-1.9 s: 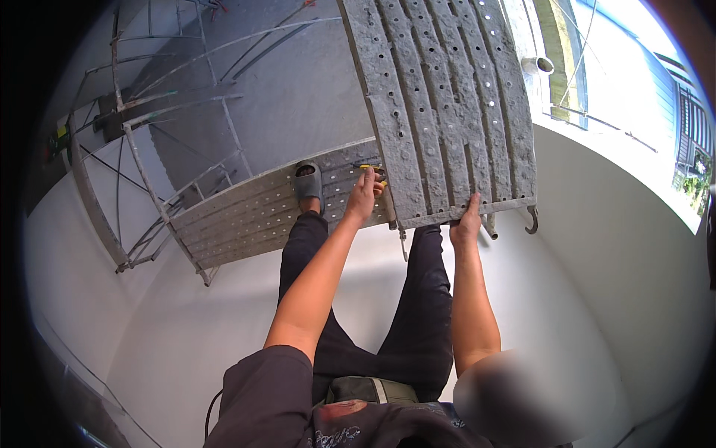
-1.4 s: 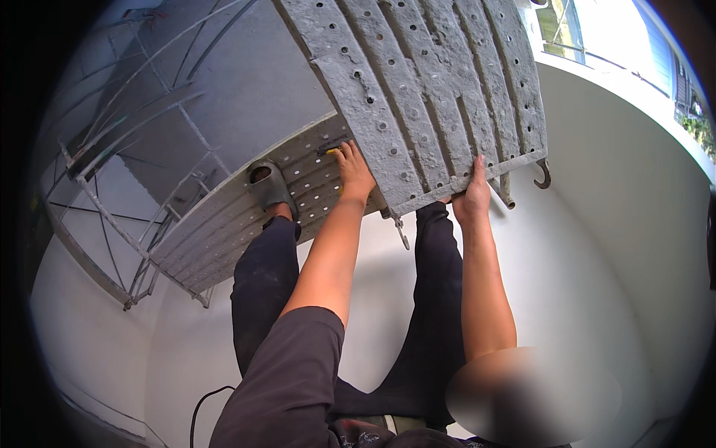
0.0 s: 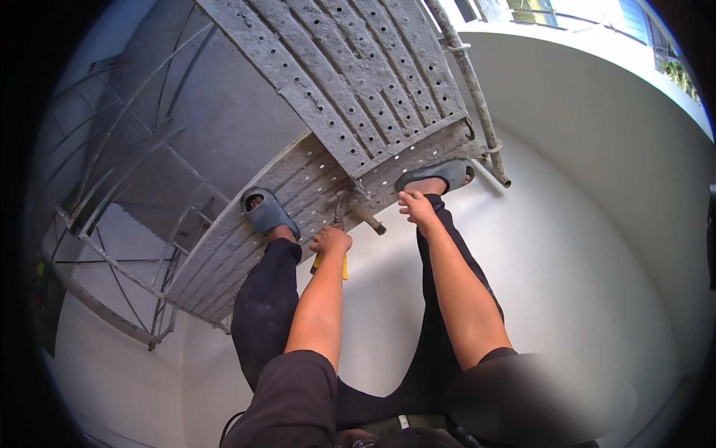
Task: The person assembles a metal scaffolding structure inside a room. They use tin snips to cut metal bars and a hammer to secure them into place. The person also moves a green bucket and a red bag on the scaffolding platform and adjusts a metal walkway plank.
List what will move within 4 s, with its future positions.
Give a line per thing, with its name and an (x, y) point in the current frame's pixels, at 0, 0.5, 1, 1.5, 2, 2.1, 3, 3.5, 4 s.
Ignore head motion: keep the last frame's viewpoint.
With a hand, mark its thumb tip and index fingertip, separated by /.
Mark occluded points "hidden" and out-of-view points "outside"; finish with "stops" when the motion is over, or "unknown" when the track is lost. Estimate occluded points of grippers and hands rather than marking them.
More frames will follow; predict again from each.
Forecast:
yellow-handled tin snips: (336, 237) (307, 170) (303, 182) (282, 211) (617, 233) (643, 238) hidden hidden hidden
wooden-handled claw hammer: (362, 213) (368, 211) (332, 245) (400, 123) (534, 160) (542, 161) hidden hidden hidden
left hand: (342, 241)/(327, 232) (316, 171)/(298, 165) (313, 180)/(293, 172) (313, 206)/(293, 192) (631, 241)/(616, 225) (655, 247)/(638, 226) unknown
right hand: (400, 192)/(403, 193) (357, 219)/(367, 208) (326, 244)/(335, 240) (434, 142)/(435, 137) (605, 204)/(602, 192) (627, 202)/(617, 194) unknown

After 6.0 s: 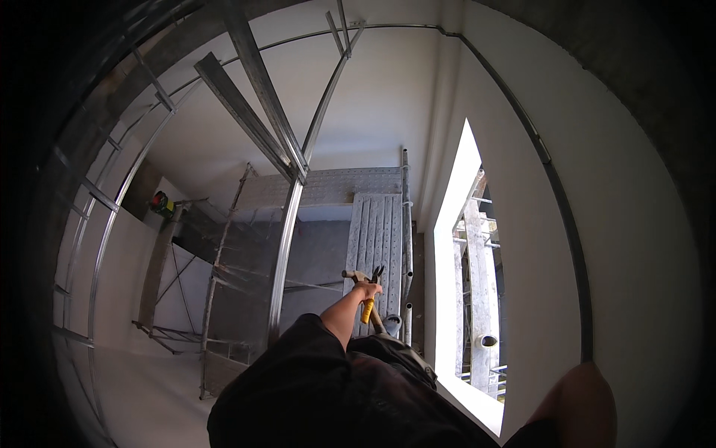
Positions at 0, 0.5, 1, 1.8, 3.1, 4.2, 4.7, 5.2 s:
yellow-handled tin snips: (371, 291) (379, 291) (401, 300) (529, 315) hidden hidden hidden hidden
wooden-handled claw hammer: (368, 298) (373, 297) (398, 305) (624, 388) hidden hidden hidden hidden
left hand: (381, 290)/(372, 291) (388, 294)/(379, 292) (411, 301)/(406, 298) (531, 352)/(556, 325) unknown

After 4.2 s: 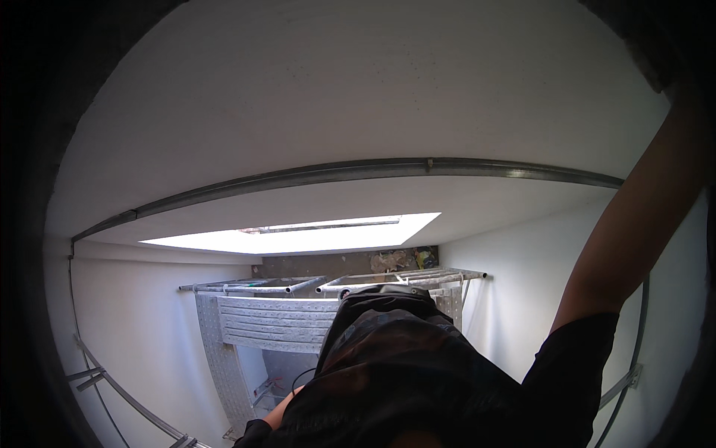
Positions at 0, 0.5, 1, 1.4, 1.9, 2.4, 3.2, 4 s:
left hand: (300, 406)/(303, 408) (306, 382)/(308, 383) outside unknown

